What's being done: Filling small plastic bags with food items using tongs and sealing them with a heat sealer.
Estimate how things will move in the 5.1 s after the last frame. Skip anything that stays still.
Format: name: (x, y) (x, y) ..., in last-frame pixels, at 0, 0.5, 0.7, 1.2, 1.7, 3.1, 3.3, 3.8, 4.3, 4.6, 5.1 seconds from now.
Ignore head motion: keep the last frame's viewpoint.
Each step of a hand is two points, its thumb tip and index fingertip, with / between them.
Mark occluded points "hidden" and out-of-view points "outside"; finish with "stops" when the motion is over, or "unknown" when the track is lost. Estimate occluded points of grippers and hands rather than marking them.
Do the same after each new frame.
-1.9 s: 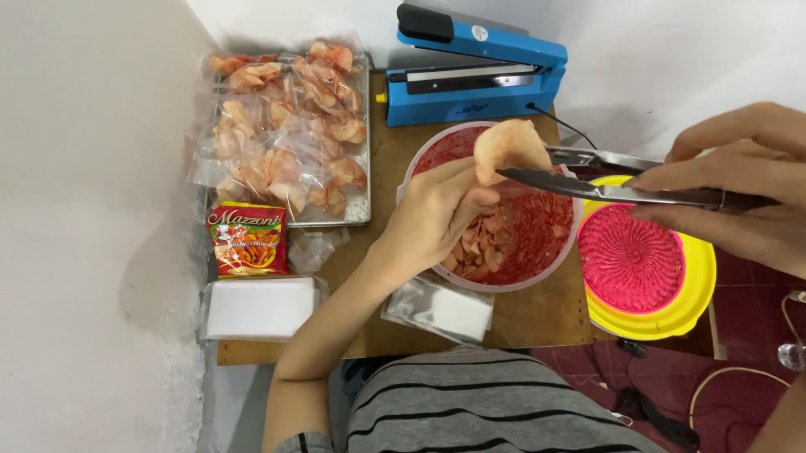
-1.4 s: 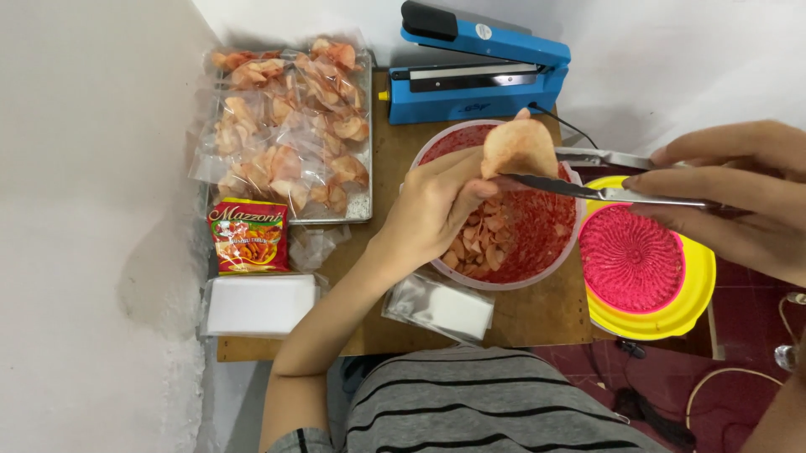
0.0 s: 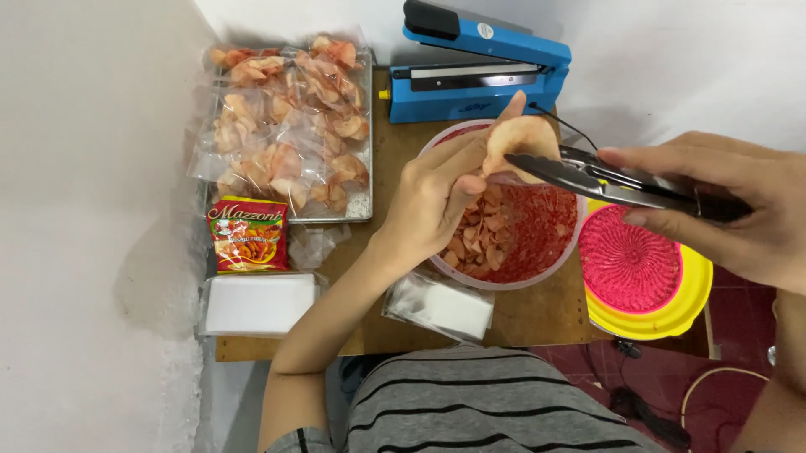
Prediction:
metal tongs: (630, 187) (625, 192) (640, 179) (629, 170) (592, 158) (611, 165) (615, 172) (643, 147) (641, 169) (637, 165) (620, 173)
small clear plastic bag: (497, 180) (489, 181) (491, 181) (498, 181) (488, 165) (478, 174) (472, 171) (486, 186) (484, 183) (479, 181) (470, 183)
large round chip: (521, 147) (523, 146) (514, 139) (524, 148) (519, 130) (515, 130) (505, 131) (528, 164) (501, 169) (495, 172) (487, 178)
left hand: (476, 189)/(515, 154) (469, 187)/(496, 172) (468, 186)/(491, 174) (490, 185)/(517, 155) (464, 162)/(510, 130) (512, 189)/(500, 169) (511, 184)/(493, 162) (510, 201)/(526, 168) (519, 200)/(537, 148) (515, 188)/(518, 166) (512, 194)/(515, 173)
right hand: (632, 220)/(607, 150) (630, 228)/(606, 154) (649, 224)/(625, 132) (641, 207)/(610, 152) (612, 203)/(592, 149) (617, 200)/(586, 135) (625, 207)/(601, 131) (656, 188)/(621, 120) (664, 199)/(626, 142) (653, 196)/(614, 139) (631, 203)/(596, 153)

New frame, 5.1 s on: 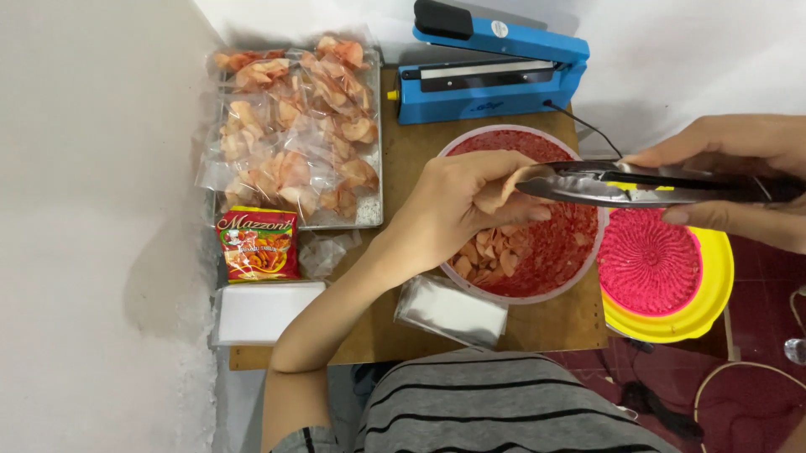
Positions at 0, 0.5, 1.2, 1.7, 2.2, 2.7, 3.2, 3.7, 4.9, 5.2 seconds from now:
metal tongs: (655, 186) (678, 179) (696, 189) (715, 196) (702, 193) (691, 194) (648, 223) (688, 218) (675, 206) (649, 204)
small clear plastic bag: (495, 201) (509, 194) (523, 192) (546, 191) (552, 191) (525, 187) (516, 193) (503, 200) (499, 183) (493, 182)
large round chip: (509, 189) (533, 191) (543, 196) (558, 195) (555, 192) (547, 195) (536, 205) (531, 208) (528, 195) (517, 192)
left hand: (540, 213)/(543, 191) (555, 211)/(571, 179) (567, 207)/(528, 212) (593, 222)/(581, 204) (602, 241)/(579, 169) (560, 216)/(593, 133) (540, 210)/(577, 128) (541, 203)/(559, 129) (529, 195)/(565, 124) (510, 192)/(563, 120)
right hand: (667, 218)/(628, 164) (711, 212)/(672, 148) (706, 224)/(667, 154) (724, 226)/(681, 171) (710, 222)/(666, 173) (699, 224)/(663, 167) (660, 246)/(640, 189) (703, 249)/(673, 183) (686, 235)/(654, 175) (660, 226)/(639, 175)

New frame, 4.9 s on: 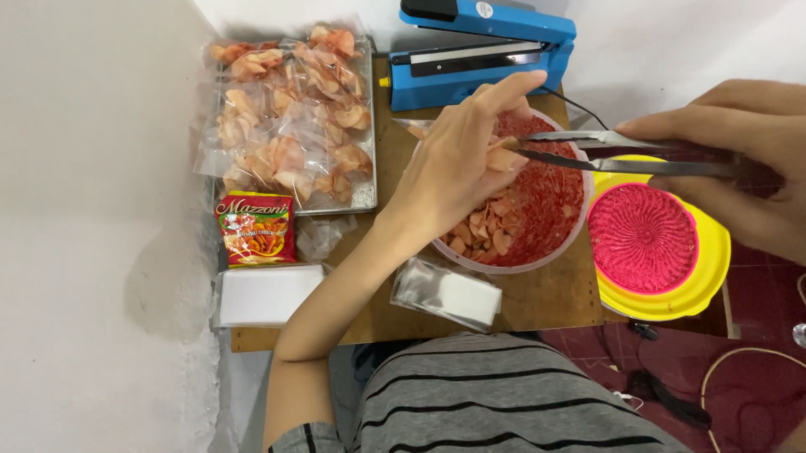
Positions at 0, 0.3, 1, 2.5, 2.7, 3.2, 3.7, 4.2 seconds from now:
metal tongs: (642, 156) (618, 157) (645, 193) (651, 181) (621, 189) (640, 181) (588, 187) (596, 180)
small clear plastic bag: (476, 146) (471, 146) (499, 182) (491, 185) (487, 189) (484, 186) (489, 193) (493, 193)
large round chip: (504, 156) (495, 155) (508, 189) hidden hidden hidden hidden hidden
left hand: (507, 159)/(532, 80) (489, 158)/(533, 80) (516, 194)/(527, 131) (524, 203)/(529, 171) (525, 210)/(539, 173) (524, 217)/(531, 161) (537, 219)/(552, 153) (526, 223)/(522, 128)
right hand: (654, 185)/(621, 128) (630, 178)/(607, 129) (667, 219)/(635, 163) (671, 212)/(626, 151) (644, 202)/(594, 161) (650, 205)/(604, 144) (596, 198)/(553, 165) (603, 203)/(568, 158)

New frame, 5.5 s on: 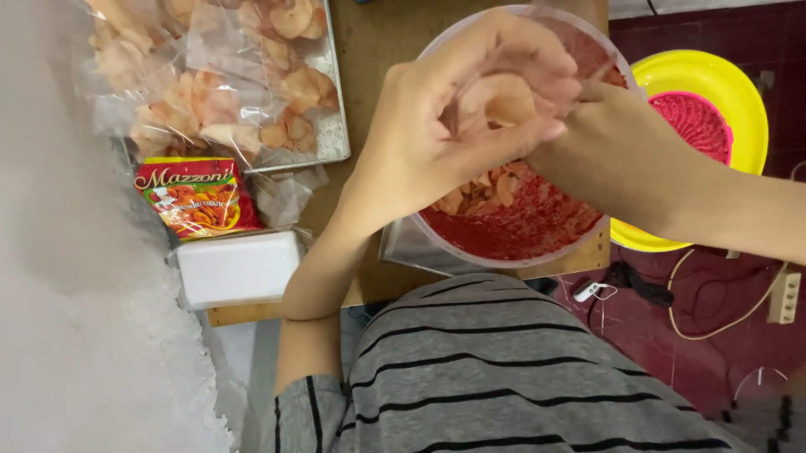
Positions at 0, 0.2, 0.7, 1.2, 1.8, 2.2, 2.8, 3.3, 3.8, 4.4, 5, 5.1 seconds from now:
metal tongs: hidden hidden (529, 126) (641, 117) outside outside outside outside outside outside outside outside
small clear plastic bag: (510, 101) (507, 107) (478, 88) (456, 81) (447, 92) (518, 141) (510, 159) (530, 142) (544, 126) (546, 119) (543, 143) (542, 145)
large round chip: (495, 104) (490, 120) (468, 91) (443, 87) (444, 118) (493, 169) (487, 168) (491, 165) (505, 143) (512, 134) (513, 151) (512, 153)
curled pale chip: hidden hidden hidden (515, 145) (621, 22) outside (542, 96) (564, 123) (573, 113) (553, 90) (561, 67) (562, 83)
left hand: (570, 125)/(559, 75) (558, 142)/(553, 93) (539, 99)/(531, 49) (518, 80)/(492, 18) (514, 116)/(488, 45) (569, 180)/(565, 96) (569, 182)/(557, 89) (574, 172)/(552, 126) (575, 158)/(566, 88) (575, 133)/(583, 78) (593, 179)/(606, 103) (588, 178)/(598, 111)
right hand: (559, 124)/(546, 141) (564, 117)/(539, 133) (564, 122)/(535, 129) (705, 126)/(645, 92) outside outside outside unknown

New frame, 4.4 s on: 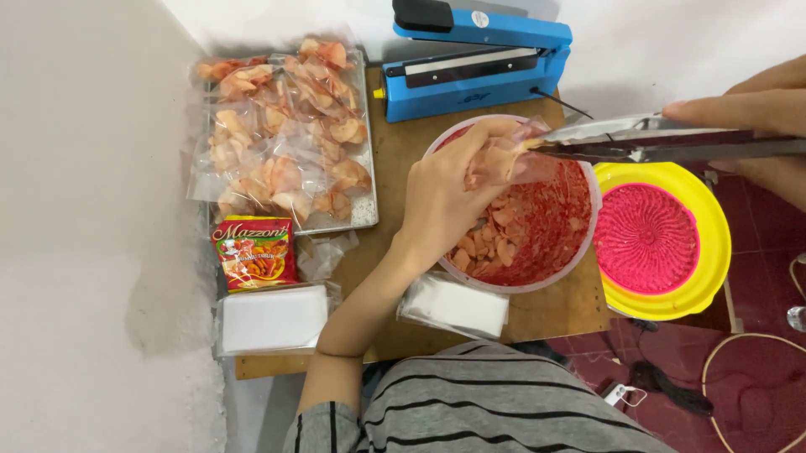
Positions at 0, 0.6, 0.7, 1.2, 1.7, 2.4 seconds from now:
metal tongs: (680, 138) (687, 128) (694, 133) (679, 154) (657, 149) (599, 159)
small clear plastic bag: (506, 159) (505, 171) (506, 173) (511, 186) (509, 186) (505, 176)
curled pale chip: (515, 154) (526, 151) (529, 161) (535, 174) (516, 176) (504, 173)
left hand: (525, 167)/(522, 133) (539, 190)/(537, 145) (536, 190)/(536, 152) (547, 203)/(553, 168) (554, 203)/(556, 162) (541, 199)/(545, 155)
right hand: (714, 148)/(673, 106) (736, 152)/(688, 92) (741, 156)/(690, 102) (701, 165)/(649, 125) (661, 167)/(618, 134) (621, 161)/(590, 158)

